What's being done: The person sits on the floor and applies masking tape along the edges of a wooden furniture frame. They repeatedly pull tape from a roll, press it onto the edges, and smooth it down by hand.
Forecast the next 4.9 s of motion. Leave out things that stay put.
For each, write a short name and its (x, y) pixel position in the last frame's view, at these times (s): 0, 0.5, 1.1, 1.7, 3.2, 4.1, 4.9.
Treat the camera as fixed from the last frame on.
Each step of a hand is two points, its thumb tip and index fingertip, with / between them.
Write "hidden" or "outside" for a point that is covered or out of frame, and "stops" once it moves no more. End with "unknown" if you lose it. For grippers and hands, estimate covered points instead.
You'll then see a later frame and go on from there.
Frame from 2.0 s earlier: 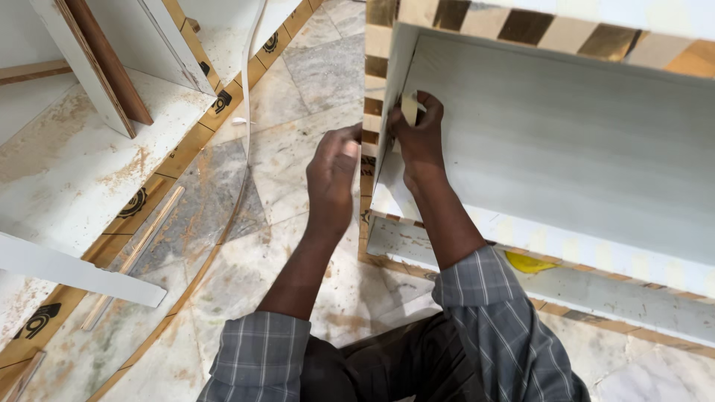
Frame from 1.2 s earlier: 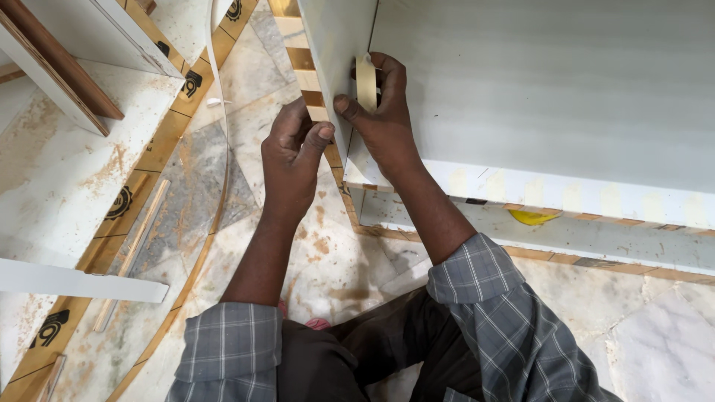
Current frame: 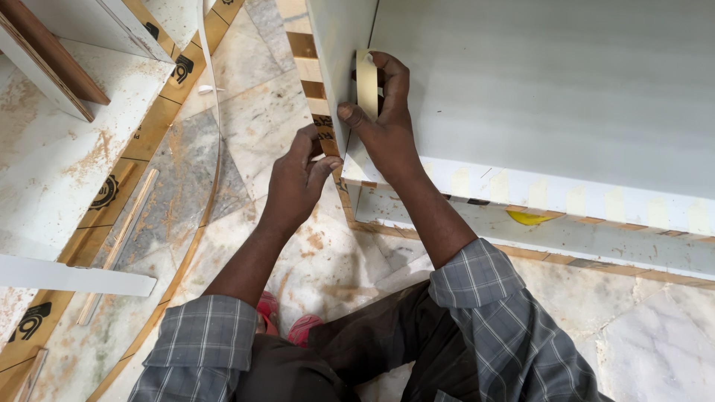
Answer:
roll of cream masking tape: (366, 84) (368, 82) (367, 79) (368, 82) (358, 77) (356, 151) (389, 155)
left hand: (339, 157)/(325, 128) (341, 164)/(330, 137) (333, 123)/(313, 107) (340, 150)/(328, 131) (313, 178)/(313, 151) (341, 183)/(330, 148) (282, 120)/(278, 126)
right hand: (335, 110)/(375, 55) (335, 106)/(376, 53) (334, 102)/(375, 48) (333, 141)/(375, 43) (343, 102)/(375, 39) (340, 190)/(332, 144) (366, 166)/(372, 128)

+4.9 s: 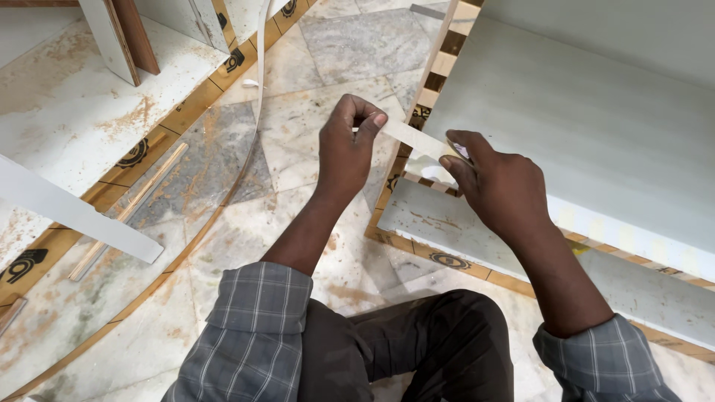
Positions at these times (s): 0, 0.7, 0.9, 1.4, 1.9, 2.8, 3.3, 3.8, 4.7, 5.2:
roll of cream masking tape: (465, 159) (472, 137) (466, 147) hidden hidden (464, 124) (457, 101) (446, 102) (449, 107) (452, 97)
left hand: (384, 112)/(376, 116) (385, 120)/(374, 118) (384, 119)/(374, 118) (386, 119)/(375, 118) (387, 119)/(376, 118) (398, 118)/(393, 118) (401, 101)/(395, 92) (413, 136)/(395, 125) (418, 133)/(392, 117) (389, 129)/(410, 119)
right hand: (444, 163)/(454, 135) (450, 146)/(444, 129) (449, 145)/(449, 134) (440, 139)/(451, 135) (443, 139)/(454, 135) (430, 132)/(439, 127) (426, 124)/(435, 118) (421, 116)/(428, 106) (427, 115)/(449, 79) (434, 102)/(453, 72)

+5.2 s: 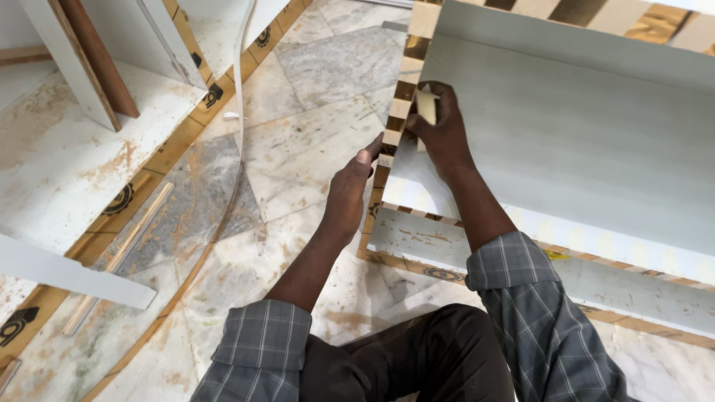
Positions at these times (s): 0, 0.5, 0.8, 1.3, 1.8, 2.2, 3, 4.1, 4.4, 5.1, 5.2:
roll of cream masking tape: (425, 112) (430, 111) (422, 115) (446, 106) (433, 200) (433, 207) (467, 174) (453, 170) (448, 166) (440, 149) (438, 148)
left hand: (363, 151)/(384, 137) (361, 148)/(381, 129) (376, 141)/(388, 132) (378, 159)/(381, 152) (409, 213)/(398, 193) (406, 206)/(399, 202) (369, 165)/(362, 166) (360, 164)/(352, 162) (361, 153)/(360, 154) (381, 146)/(384, 149) (380, 146)/(382, 139)
right hand: (407, 118)/(423, 87) (411, 118)/(430, 85) (396, 151)/(425, 87) (428, 96)/(444, 77) (404, 231)/(404, 185) (405, 236)/(412, 174) (427, 190)/(431, 169) (418, 179)/(421, 168) (412, 178)/(417, 167) (401, 169)/(416, 154) (400, 168)/(414, 151)

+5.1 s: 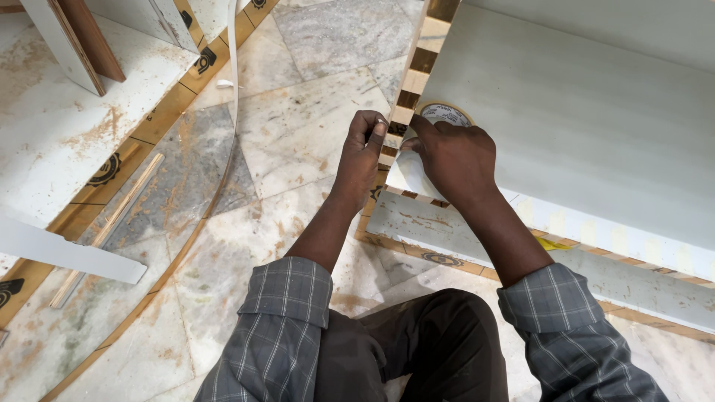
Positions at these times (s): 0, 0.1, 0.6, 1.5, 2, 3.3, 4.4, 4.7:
roll of cream masking tape: (445, 124) (442, 123) (437, 125) hidden hidden (437, 108) (443, 278) (434, 263)
left hand: (384, 120)/(388, 123) (384, 119)/(386, 113) (380, 167)/(380, 139) (397, 148)/(375, 142) (396, 145)/(375, 142) (380, 176)/(376, 131) (367, 184)/(361, 143) (420, 248)/(416, 224)
right hand: (404, 143)/(420, 128) (403, 143)/(418, 125) (402, 142)/(409, 118) (405, 137)/(402, 133) (398, 133)/(400, 130) (408, 154)/(424, 100) (431, 289)/(444, 253) (419, 282)/(433, 242)

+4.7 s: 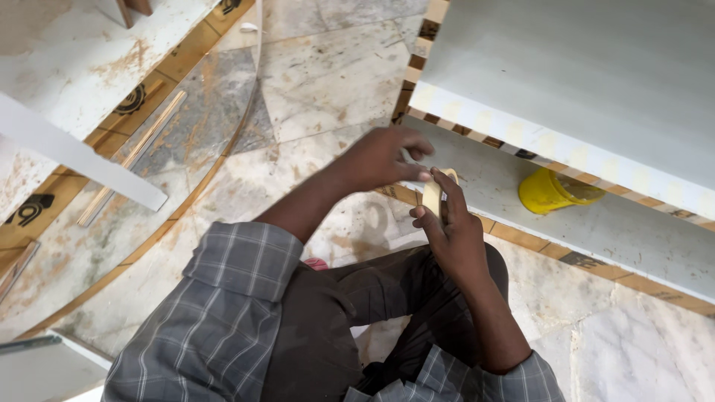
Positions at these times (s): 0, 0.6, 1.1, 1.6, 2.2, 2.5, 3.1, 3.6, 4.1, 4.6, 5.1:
roll of cream masking tape: (436, 192) (469, 157) (510, 106) (487, 91) (486, 87) (483, 84) (473, 64) (475, 60) (469, 58) (454, 57) (474, 68)
left hand: (424, 176)/(422, 154) (427, 153)/(415, 147) (405, 109)/(395, 108) (387, 97)/(375, 92) (384, 89)/(371, 87) (387, 83)/(377, 84) (409, 75)/(413, 78) (389, 86)/(389, 79) (413, 96)/(394, 96) stops
right hand: (419, 208)/(437, 173) (430, 187)/(466, 122) (463, 133)/(470, 95) (447, 106)/(456, 98) (443, 101)/(452, 97) (441, 97)/(448, 92) (433, 91)/(445, 79) (430, 84)/(442, 64) (421, 85)/(432, 62) (422, 84)/(420, 77) (422, 76)/(425, 73)

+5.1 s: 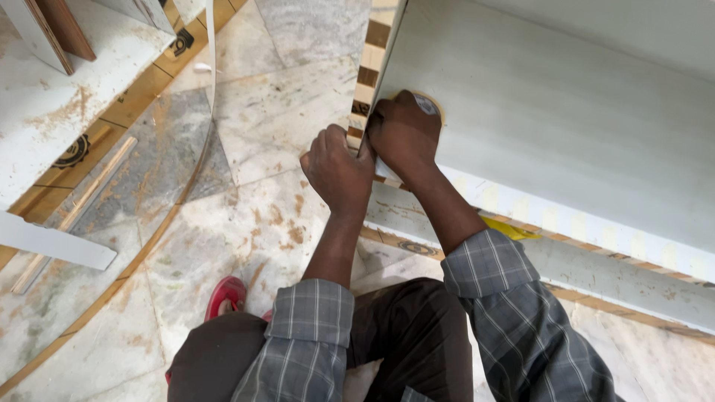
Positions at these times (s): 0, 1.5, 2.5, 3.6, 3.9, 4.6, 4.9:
roll of cream masking tape: (422, 111) (459, 162) (415, 277) (414, 283) (408, 282) (402, 283) (401, 284)
left hand: (364, 134)/(347, 139) (363, 165)/(359, 145) (367, 175)/(350, 169) (339, 236)/(335, 237) (351, 232)/(341, 216) (359, 232)/(344, 217) (354, 231)/(339, 226)
right hand: (375, 119)/(378, 115) (451, 172)/(462, 171) (414, 286)/(417, 274) (406, 289)/(408, 276) (401, 290)/(404, 276) (395, 293)/(398, 278) (394, 294)/(398, 279)

